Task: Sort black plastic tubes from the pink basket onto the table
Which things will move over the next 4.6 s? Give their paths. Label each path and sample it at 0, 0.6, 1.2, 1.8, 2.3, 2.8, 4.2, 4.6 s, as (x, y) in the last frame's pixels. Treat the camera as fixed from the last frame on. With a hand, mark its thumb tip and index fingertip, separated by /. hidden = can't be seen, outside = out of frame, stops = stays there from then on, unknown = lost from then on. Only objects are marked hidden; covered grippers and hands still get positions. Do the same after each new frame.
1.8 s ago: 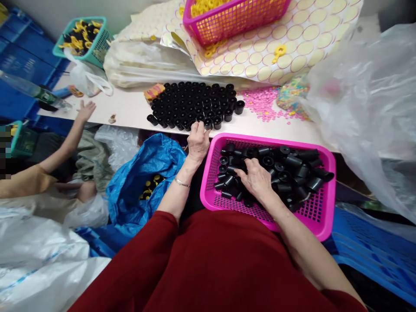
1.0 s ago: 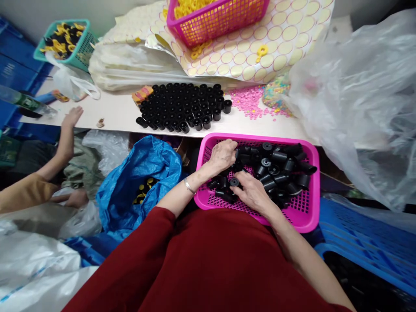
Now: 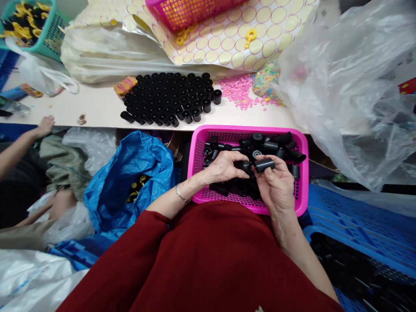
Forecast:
black plastic tube: (264, 165) (254, 164) (243, 159) hidden hidden (215, 86) stops
black plastic tube: hidden hidden hidden hidden hidden (287, 171) (267, 175) (270, 176)
left hand: (249, 177)/(249, 167) (248, 174)/(248, 168) (244, 168)/(251, 155) (221, 105)/(226, 108) (214, 99)/(223, 97) (236, 123)/(237, 124) (251, 152)/(249, 156) (257, 172)/(253, 162)
right hand: (263, 167)/(267, 157) (251, 169)/(261, 159) (244, 166)/(249, 164) (266, 163)/(265, 161) (261, 156)/(259, 145) (272, 169)/(279, 160) (257, 175)/(262, 165) (259, 177)/(265, 167)

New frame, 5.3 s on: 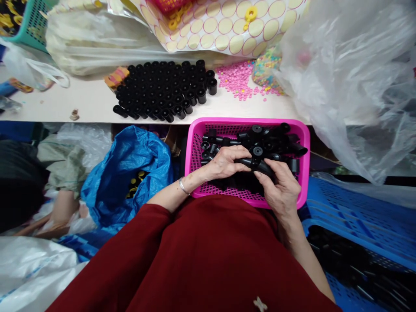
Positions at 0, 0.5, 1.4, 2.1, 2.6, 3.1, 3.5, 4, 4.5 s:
black plastic tube: (265, 169) (261, 171) (217, 128) (202, 93) (203, 101) stops
black plastic tube: hidden hidden hidden hidden (265, 164) (272, 159) (264, 158) (255, 156) (194, 112)
narrow black plastic tube: hidden hidden hidden hidden hidden (239, 141) (245, 151) hidden hidden
left hand: (253, 169)/(253, 163) (249, 171)/(253, 164) (223, 129)/(223, 120) (206, 107)/(209, 96) (238, 145)/(241, 140) (242, 149)/(244, 138) (247, 157)/(250, 149) (255, 162)/(260, 151) (198, 114)/(198, 109)
right hand: (256, 170)/(260, 160) (254, 173)/(256, 163) (252, 159)/(257, 153) (254, 154)/(254, 151) (261, 166)/(266, 157) (264, 163)/(272, 153) (259, 163)/(263, 152) (249, 161)/(254, 153) (262, 138)/(261, 131)

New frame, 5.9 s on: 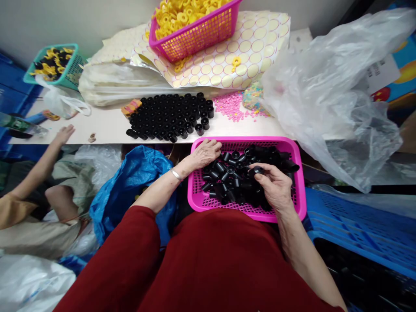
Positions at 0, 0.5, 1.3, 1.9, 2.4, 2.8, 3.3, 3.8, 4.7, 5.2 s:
black plastic tube: (257, 172) (252, 172) (237, 174) (115, 137) (123, 130) (129, 124) stops
narrow black plastic tube: hidden hidden hidden hidden hidden hidden hidden (253, 151) (219, 155) (230, 166)
black plastic tube: hidden hidden hidden hidden hidden hidden hidden hidden (249, 152) (279, 163)
left hand: (214, 152)/(217, 153) (239, 175)/(239, 164) (240, 181)/(244, 176) (124, 128)/(120, 134) unknown
right hand: (253, 173)/(254, 167) (244, 174)/(245, 163) (231, 188)/(241, 153) (253, 175)/(254, 168) (270, 165)/(270, 162) (267, 162)/(263, 159) (268, 165)/(264, 161) (266, 164)/(261, 160) (246, 154)/(247, 151) (286, 164)/(282, 152)

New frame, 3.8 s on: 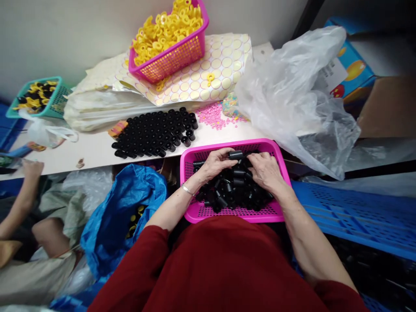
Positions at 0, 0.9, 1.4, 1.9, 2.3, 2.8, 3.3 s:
narrow black plastic tube: (236, 155) (206, 164) (217, 173) (208, 176) hidden hidden hidden
black plastic tube: hidden (235, 156) (260, 163) (259, 184) hidden hidden hidden
left hand: (237, 162)/(236, 153) (209, 165)/(206, 160) (217, 167)/(217, 167) (210, 179)/(214, 177) (209, 179)/(211, 178) (213, 181)/(213, 173) (217, 182)/(216, 176)
right hand: (252, 166)/(248, 162) (233, 159)/(234, 155) (266, 164)/(262, 153) (252, 184)/(256, 181) (256, 187)/(256, 185) (226, 185)/(226, 186) (223, 188)/(223, 180)

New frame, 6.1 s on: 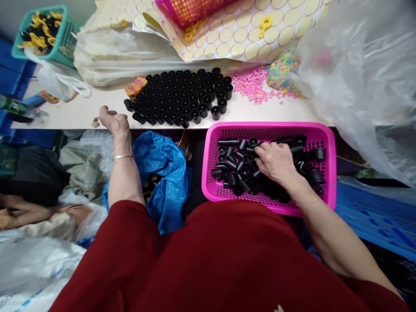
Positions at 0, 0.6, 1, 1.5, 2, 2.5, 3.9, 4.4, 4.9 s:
black plastic tube: (112, 114) (137, 110) stops
black plastic tube: hidden hidden (274, 159) (275, 165) (286, 165) (278, 166) (276, 172) (268, 170) (211, 130)
left hand: (126, 99)/(123, 106) (224, 162)/(232, 163) (232, 170)/(235, 165) (227, 160)/(231, 163) (244, 166)/(244, 161) (266, 177)/(264, 165) (270, 178)/(263, 165) (273, 184)/(272, 162) (230, 133)/(222, 126)
right hand: (256, 155)/(254, 154) (271, 165)/(267, 161) (268, 162)/(266, 155) (268, 166)/(271, 160) (281, 170)/(287, 158) (273, 172)/(276, 161) (271, 175)/(265, 164) (263, 176)/(262, 162) (263, 173)/(266, 164)

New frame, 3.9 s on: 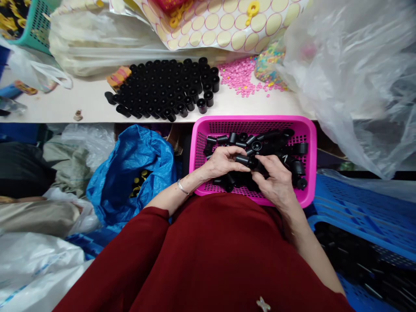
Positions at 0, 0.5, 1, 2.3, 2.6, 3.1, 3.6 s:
black plastic tube: (258, 166) (251, 163) (195, 123) (195, 110) stops
black plastic tube: hidden hidden hidden (266, 156) (276, 162) (264, 166) (263, 166)
left hand: (251, 171)/(247, 159) (256, 177)/(256, 156) (215, 126)/(207, 120) (229, 163)/(232, 168) (231, 161)/(233, 162) (248, 160)/(247, 153) (249, 159)/(249, 153)
right hand: (254, 169)/(249, 157) (247, 170)/(246, 156) (246, 166)/(250, 157) (257, 159)/(260, 149) (287, 155)/(272, 151) (254, 170)/(262, 156) (255, 168)/(257, 158)

